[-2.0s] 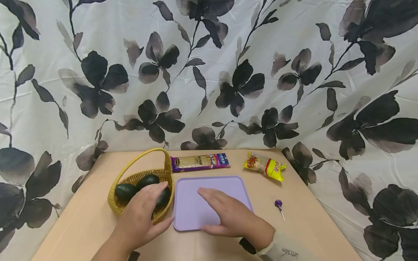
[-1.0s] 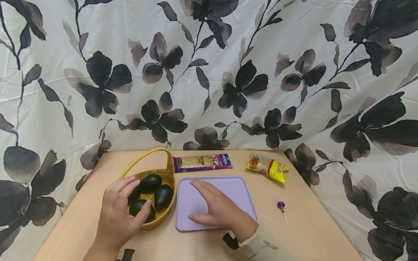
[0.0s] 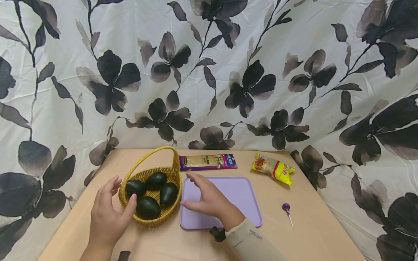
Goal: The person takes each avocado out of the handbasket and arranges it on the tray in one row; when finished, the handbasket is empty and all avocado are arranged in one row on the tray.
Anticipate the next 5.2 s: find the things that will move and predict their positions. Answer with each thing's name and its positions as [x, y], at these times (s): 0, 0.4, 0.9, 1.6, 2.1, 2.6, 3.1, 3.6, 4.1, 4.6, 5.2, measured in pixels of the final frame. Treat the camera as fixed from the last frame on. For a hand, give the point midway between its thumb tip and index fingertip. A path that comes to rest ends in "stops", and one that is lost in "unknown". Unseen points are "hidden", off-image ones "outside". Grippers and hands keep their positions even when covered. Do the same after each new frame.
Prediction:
dark green avocado: [156, 181] [156, 181] [156, 181] [156, 181] [156, 181] [156, 181] [156, 181] [152, 181] [150, 182] [151, 181] [149, 176]
left hand: [122, 187] [122, 191] [121, 195] [121, 198] stops
right hand: [181, 188] [176, 187] [172, 184] [166, 179] [158, 174] [154, 170] [153, 173] [151, 179] [149, 183] [149, 180] [146, 175]

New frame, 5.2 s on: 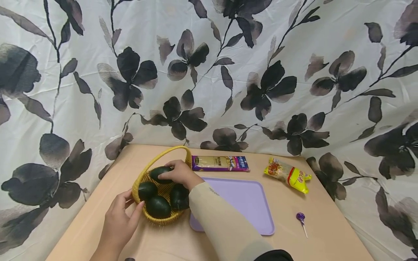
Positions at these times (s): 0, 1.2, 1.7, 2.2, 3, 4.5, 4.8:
dark green avocado: [161, 175] [169, 176] [180, 177] [190, 179] [203, 186] [201, 198] [201, 199]
right hand: [158, 174] [166, 175] [177, 176] [187, 176] [197, 179] [196, 194] [194, 195]

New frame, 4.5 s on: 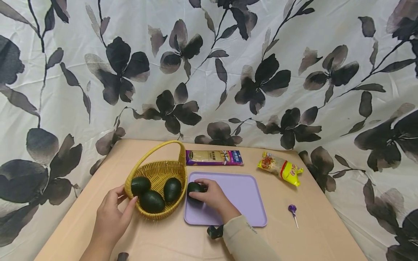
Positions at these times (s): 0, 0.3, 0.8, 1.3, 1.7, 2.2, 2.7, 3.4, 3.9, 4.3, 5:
right hand: [190, 189] [188, 190] [191, 190] [192, 189] [196, 184] [195, 176] [187, 173] [170, 177] [162, 180] [160, 183] [155, 187]

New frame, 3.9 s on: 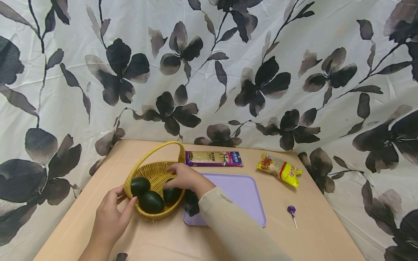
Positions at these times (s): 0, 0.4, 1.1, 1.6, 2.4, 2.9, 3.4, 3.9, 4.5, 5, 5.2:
dark green avocado: [172, 193] [171, 193] [166, 192] [166, 192] [165, 189] [167, 180] [173, 178] [181, 176] [191, 176] [199, 180] [201, 181]
right hand: [162, 180] [160, 184] [155, 187] [153, 189] [153, 186] [157, 176] [162, 174] [172, 173] [182, 171] [192, 175] [194, 175]

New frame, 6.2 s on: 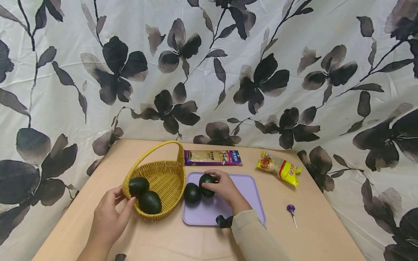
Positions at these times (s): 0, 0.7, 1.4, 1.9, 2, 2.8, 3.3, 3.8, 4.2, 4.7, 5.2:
dark green avocado: [208, 186] [210, 190] [210, 193] [210, 194] [210, 194] [206, 194] stops
right hand: [201, 179] [204, 184] [204, 189] [206, 187] [206, 187] [208, 184] [209, 178] [200, 174] [192, 174] [182, 174] [174, 177]

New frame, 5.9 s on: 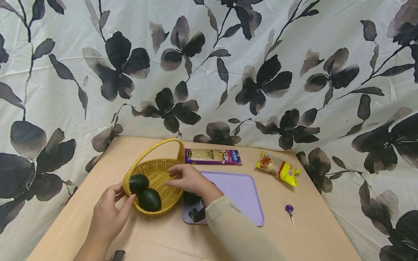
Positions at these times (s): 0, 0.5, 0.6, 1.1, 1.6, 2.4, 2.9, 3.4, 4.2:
dark green avocado: [150, 200] [150, 200] [150, 200] [150, 200] [150, 200] [152, 201] [153, 200] [155, 199] [162, 188]
right hand: [163, 179] [153, 184] [152, 186] [147, 189] [143, 192] [141, 199] [144, 199] [145, 196] [150, 187]

